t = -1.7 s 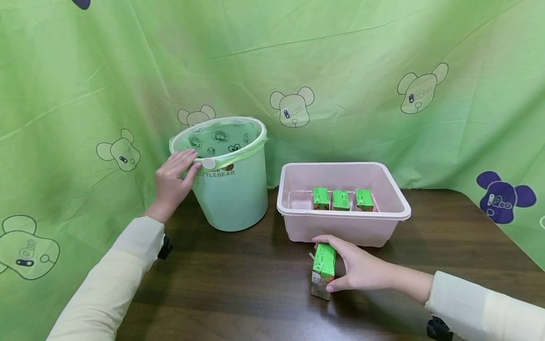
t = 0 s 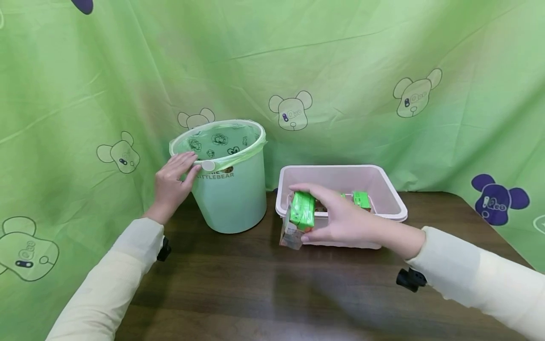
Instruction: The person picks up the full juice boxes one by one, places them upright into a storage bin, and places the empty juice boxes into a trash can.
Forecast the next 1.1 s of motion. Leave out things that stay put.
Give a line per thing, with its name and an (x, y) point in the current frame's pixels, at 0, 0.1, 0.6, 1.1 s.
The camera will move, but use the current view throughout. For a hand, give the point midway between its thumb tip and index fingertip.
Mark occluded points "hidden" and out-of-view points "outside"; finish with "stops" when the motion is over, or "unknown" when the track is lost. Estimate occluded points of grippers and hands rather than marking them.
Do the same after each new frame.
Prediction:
green-topped juice box with straw: (297, 221) (294, 211) (276, 168) (262, 130)
right hand: (309, 213) (306, 204) (290, 161) (277, 124)

